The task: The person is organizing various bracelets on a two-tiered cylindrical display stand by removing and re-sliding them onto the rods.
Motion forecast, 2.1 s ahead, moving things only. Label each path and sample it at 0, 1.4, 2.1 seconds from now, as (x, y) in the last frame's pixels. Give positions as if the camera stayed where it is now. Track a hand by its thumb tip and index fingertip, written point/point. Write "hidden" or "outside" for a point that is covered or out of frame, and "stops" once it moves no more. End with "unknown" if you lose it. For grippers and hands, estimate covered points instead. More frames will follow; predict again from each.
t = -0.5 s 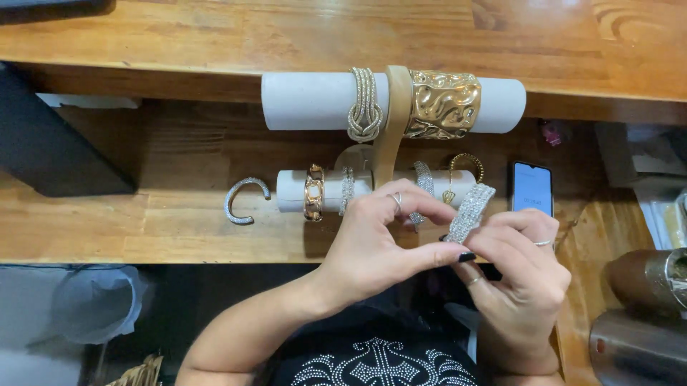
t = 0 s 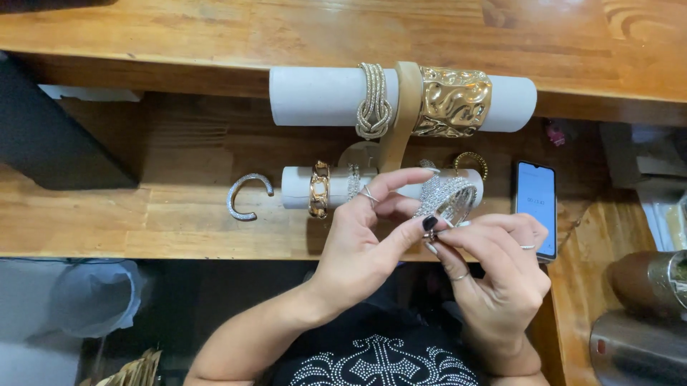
wide silver rhinestone bracelet: (442, 199) (437, 252) (506, 235)
left hand: (431, 220)/(432, 175) (445, 288)/(455, 181) (490, 267)/(537, 189)
right hand: (433, 236)/(443, 236) (462, 277)/(495, 222) (492, 262)/(524, 198)

